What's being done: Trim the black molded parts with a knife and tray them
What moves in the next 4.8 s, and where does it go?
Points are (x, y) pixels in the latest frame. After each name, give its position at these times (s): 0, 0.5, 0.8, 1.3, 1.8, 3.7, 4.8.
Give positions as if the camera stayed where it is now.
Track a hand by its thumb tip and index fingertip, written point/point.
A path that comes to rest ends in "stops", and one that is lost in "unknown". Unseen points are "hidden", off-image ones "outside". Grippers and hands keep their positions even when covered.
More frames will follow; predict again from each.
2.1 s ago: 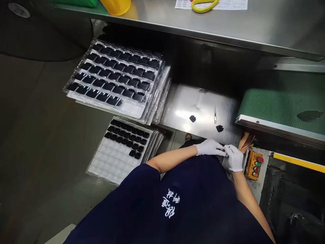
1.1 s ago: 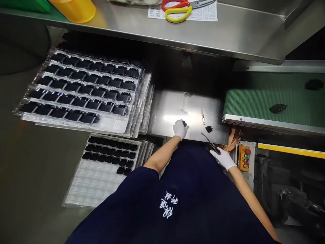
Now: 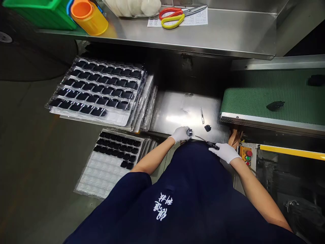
black air blow gun: (212, 145) (212, 146) (211, 147) (224, 157) (228, 156) (219, 152) hidden
black molded part: (189, 132) (187, 132) (186, 131) (182, 121) stops
black molded part: (208, 128) (208, 128) (208, 128) (208, 128) (208, 133) (192, 131) (217, 135)
left hand: (192, 132)/(190, 131) (192, 134)/(190, 134) (188, 126)/(191, 131) (200, 131)/(196, 129) (210, 137)/(208, 133) (194, 129)/(197, 133) (223, 136)/(219, 139)
right hand: (209, 148)/(215, 151) (209, 148)/(214, 152) (209, 150)/(214, 154) (221, 159)/(222, 161) (225, 158)/(226, 160) (216, 155)/(219, 159) unknown

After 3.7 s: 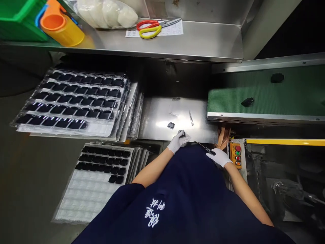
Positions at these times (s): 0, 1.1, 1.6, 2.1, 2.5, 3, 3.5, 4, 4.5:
black molded part: (181, 134) (205, 134) (219, 136) (221, 139) (219, 141) (195, 139) (185, 136) (187, 134) (188, 134)
left hand: (183, 131)/(187, 134) (210, 134)/(208, 138) (226, 137)/(219, 139) (220, 132)/(216, 143) (213, 149)/(209, 149) (200, 149)/(197, 151) (190, 144)/(187, 149) (190, 142)/(187, 146) (191, 140)/(189, 147)

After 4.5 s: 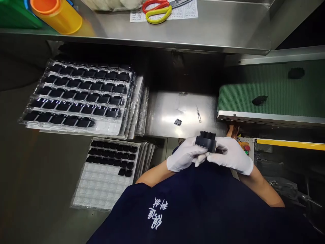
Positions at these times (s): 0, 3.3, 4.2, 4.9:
black molded part: (178, 122) (246, 144) (214, 151) (206, 149)
left hand: (210, 149)/(206, 155) (258, 141)/(260, 159) (206, 147)/(203, 155) (209, 161)/(207, 167)
right hand: (203, 158)/(208, 158) (301, 168)/(291, 161) (220, 158)/(204, 158) (205, 170)/(214, 167)

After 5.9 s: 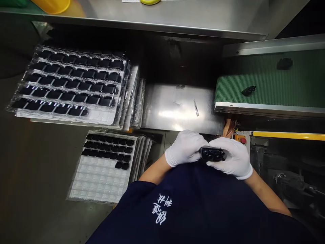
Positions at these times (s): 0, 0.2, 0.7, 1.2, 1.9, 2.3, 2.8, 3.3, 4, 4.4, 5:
black molded part: (213, 154) (213, 154) (214, 152) (223, 151) (220, 150) (215, 149) (214, 151) (206, 147) (184, 144) (196, 145) (209, 142)
left hand: (206, 149)/(205, 149) (207, 150)/(206, 151) (212, 150)/(211, 151) (213, 147)/(209, 150) (213, 140)/(211, 147) (216, 139)/(205, 147) (212, 137)/(210, 144) (201, 131)/(194, 141) (170, 126)/(175, 136) (188, 128)/(187, 138) (204, 127)/(199, 139)
right hand: (205, 162)/(208, 147) (206, 161)/(208, 147) (209, 160)/(210, 146) (214, 155)/(214, 145) (218, 152)/(217, 147) (220, 149)/(221, 139) (221, 149)/(222, 139) (207, 145)/(199, 138) (182, 140)/(163, 125) (202, 142)/(182, 133) (211, 143)/(207, 135)

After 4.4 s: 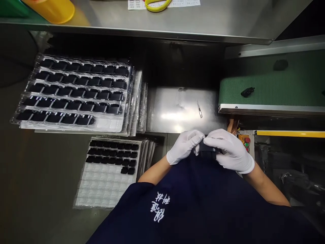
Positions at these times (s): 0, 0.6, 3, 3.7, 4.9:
black molded part: (208, 149) (218, 145) (98, 120) stops
black molded part: (247, 92) (247, 92) (247, 92) hidden (191, 130)
left hand: (203, 134)/(201, 143) (218, 132)/(212, 144) unknown
right hand: (217, 147)/(203, 141) (224, 146)/(221, 140) (253, 78)/(257, 87) (193, 125)/(191, 121) unknown

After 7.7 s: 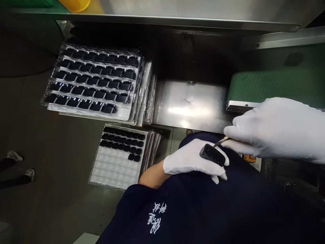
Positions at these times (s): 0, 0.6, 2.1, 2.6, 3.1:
black molded part: (213, 155) (212, 157) (212, 156) (207, 151) (211, 150)
slim metal knife: (222, 141) (216, 145) hidden (202, 127) (214, 117)
left hand: (229, 177)/(228, 167) (231, 179)/(228, 168) (231, 178)/(228, 165) (230, 171)/(225, 161) (229, 170)/(227, 159)
right hand: (225, 145)/(255, 143) (220, 151)/(248, 145) unknown

